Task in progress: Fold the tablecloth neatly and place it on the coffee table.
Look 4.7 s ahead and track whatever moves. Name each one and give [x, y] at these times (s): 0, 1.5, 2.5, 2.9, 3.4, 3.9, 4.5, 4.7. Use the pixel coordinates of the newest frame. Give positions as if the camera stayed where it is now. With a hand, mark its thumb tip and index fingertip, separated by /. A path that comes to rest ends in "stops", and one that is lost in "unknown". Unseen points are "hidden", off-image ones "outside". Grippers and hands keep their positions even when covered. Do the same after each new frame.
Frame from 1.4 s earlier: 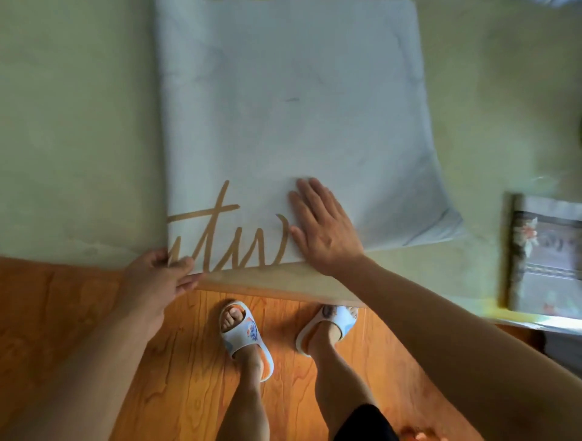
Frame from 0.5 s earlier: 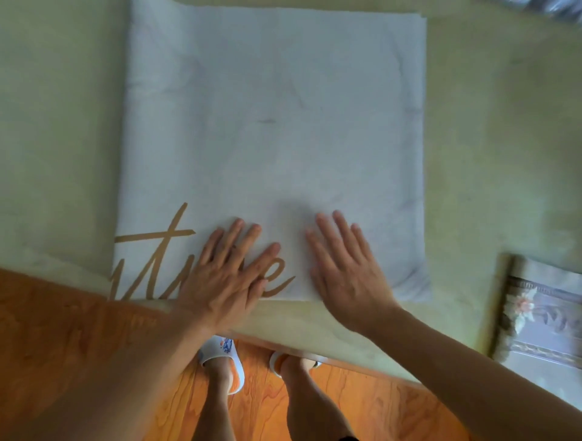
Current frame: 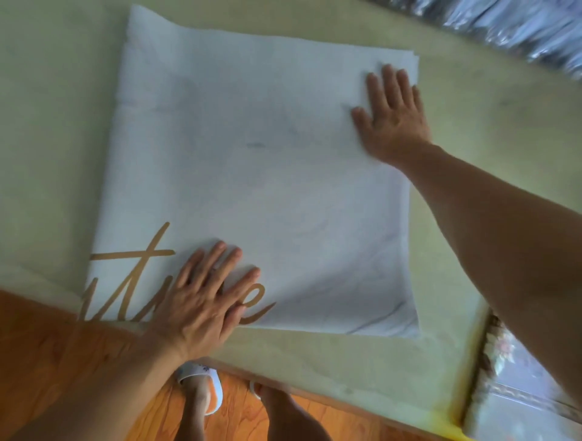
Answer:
white marble-pattern tablecloth with gold lettering: [259, 182] [213, 175] [222, 159] [236, 173] [245, 179] [242, 172] [250, 173] [252, 174]
left hand: [239, 301]/[252, 263] [127, 257]/[127, 236] [149, 199]/[134, 151] [149, 200]/[135, 151] [152, 199]/[137, 150] [148, 195]/[136, 150] [151, 199]/[139, 153] [150, 202]/[145, 160]
right hand: [361, 107]/[378, 76] [104, 49]/[131, 14] [125, 72]/[142, 38] [254, 61]/[278, 36] [299, 71]/[331, 55] [297, 233]/[316, 201] [337, 289]/[353, 256] [338, 290]/[356, 255]

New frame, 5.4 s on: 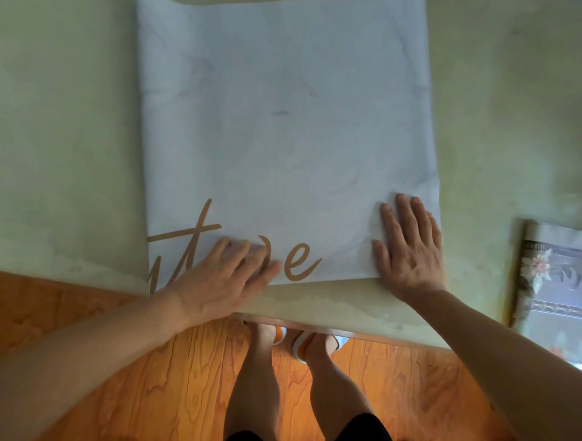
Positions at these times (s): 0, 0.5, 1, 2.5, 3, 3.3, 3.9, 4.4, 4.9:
white marble-pattern tablecloth with gold lettering: [287, 141] [286, 136] [279, 119] [284, 67] [290, 65] [280, 181] [283, 192] [291, 186] [295, 171]
left hand: [246, 282]/[275, 253] [265, 247]/[278, 240] [110, 205]/[172, 182] [142, 115]/[142, 140] [104, 99]/[115, 129] [119, 198]/[124, 221] [313, 183]/[304, 168] [297, 151]/[287, 155] [298, 223]/[289, 201]
right hand: [380, 239]/[390, 205] [368, 267]/[373, 218] [408, 230]/[392, 209] [437, 120]/[435, 122] [472, 115]/[474, 135] [423, 231]/[425, 245] [421, 226]/[425, 218] [414, 209]/[434, 190] [397, 224]/[434, 219]

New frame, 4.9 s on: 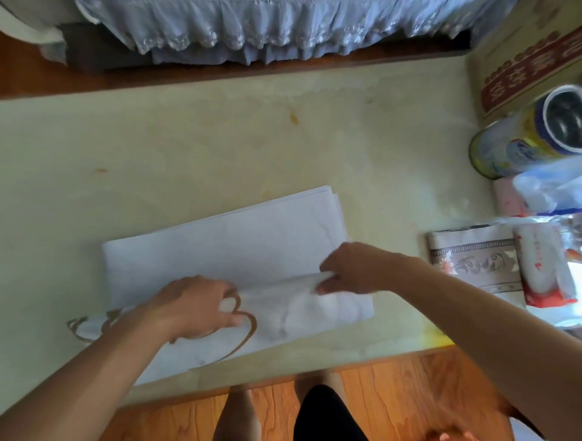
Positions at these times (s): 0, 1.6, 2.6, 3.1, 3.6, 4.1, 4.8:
white marble-pattern tablecloth with gold lettering: [232, 277] [226, 289] [236, 275] [257, 259] [273, 254] [270, 246] [263, 244]
left hand: [245, 317]/[237, 296] [37, 406]/[89, 397] [246, 270]/[244, 243] [329, 175]/[326, 155] [333, 180]/[333, 173] [329, 158]/[340, 165] [328, 182]/[332, 183]
right hand: [318, 289]/[340, 278] [352, 295]/[337, 275] [342, 240]/[359, 226] [347, 235]/[354, 207] [339, 220]/[352, 202] [348, 199]/[357, 189] [350, 199]/[356, 183]

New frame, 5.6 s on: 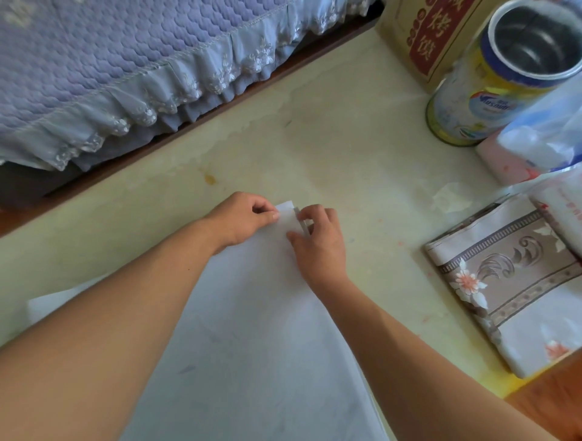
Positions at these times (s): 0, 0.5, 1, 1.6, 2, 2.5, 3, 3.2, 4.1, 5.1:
white marble-pattern tablecloth with gold lettering: [218, 355] [214, 360] [210, 356] [208, 355] [206, 361] [203, 391] [191, 396] [192, 393] [188, 432] outside
left hand: [277, 215]/[276, 220] [278, 216]/[280, 216] [255, 211]/[257, 211] [268, 218]/[273, 203] [278, 253]/[271, 221] [283, 259]/[276, 221] outside outside outside outside
right hand: [291, 233]/[297, 216] [305, 229]/[306, 240] [304, 247]/[297, 235] [313, 248]/[308, 228] [315, 245]/[308, 231] [292, 356]/[281, 321] [302, 418]/[301, 368] [304, 414]/[301, 367] outside outside

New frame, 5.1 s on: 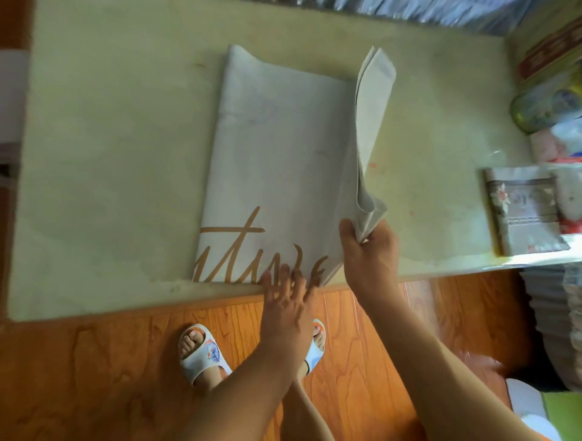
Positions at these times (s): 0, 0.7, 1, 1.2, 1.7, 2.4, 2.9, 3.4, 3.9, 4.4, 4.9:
white marble-pattern tablecloth with gold lettering: [291, 173] [253, 159] [256, 167] [261, 166] [265, 170] [261, 165] [262, 170] [263, 162] [274, 170] [271, 171] [267, 178]
left hand: [308, 310]/[314, 264] [182, 260]/[204, 260] [221, 236]/[196, 234] [218, 249]/[211, 226] [219, 250]/[209, 229] [223, 222]/[198, 214] [218, 224]/[194, 212] [223, 221]/[223, 212] [208, 207]/[206, 215] [206, 226]/[191, 229] [210, 283]/[190, 261]
right hand: [349, 223]/[349, 233] [237, 266]/[239, 257] [244, 297]/[246, 273] [261, 278]/[264, 256] [272, 91]/[262, 62] [233, 62]/[227, 61] [230, 69]/[228, 55] [216, 64]/[208, 49] [265, 59]/[278, 60] [243, 57]/[246, 53] [234, 46]/[236, 50]

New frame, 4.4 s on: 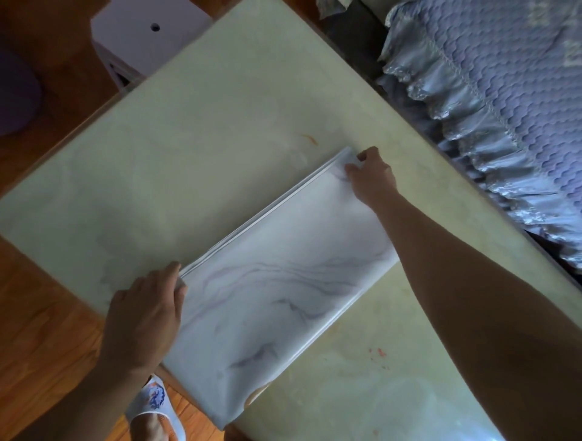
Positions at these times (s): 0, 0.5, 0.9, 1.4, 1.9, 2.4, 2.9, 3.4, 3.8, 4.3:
white marble-pattern tablecloth with gold lettering: [282, 282] [273, 285] [273, 277] [290, 262] [286, 273] [288, 273] [287, 270] [288, 272] [284, 278] [283, 276]
left hand: [180, 286]/[170, 272] [140, 331]/[145, 295] [175, 316]/[206, 279] [214, 322]/[240, 294] [209, 339]/[240, 312] [208, 334]/[243, 308] [212, 335]/[245, 307] [189, 358]/[227, 349] [218, 353]/[246, 329] [196, 350]/[223, 319]
right hand: [353, 166]/[360, 162] [353, 153]/[352, 157] [348, 151]/[348, 153] [238, 327]/[247, 297] [240, 341]/[273, 325] [379, 230]/[414, 228] [333, 263]/[360, 246] [214, 370]/[249, 348] stops

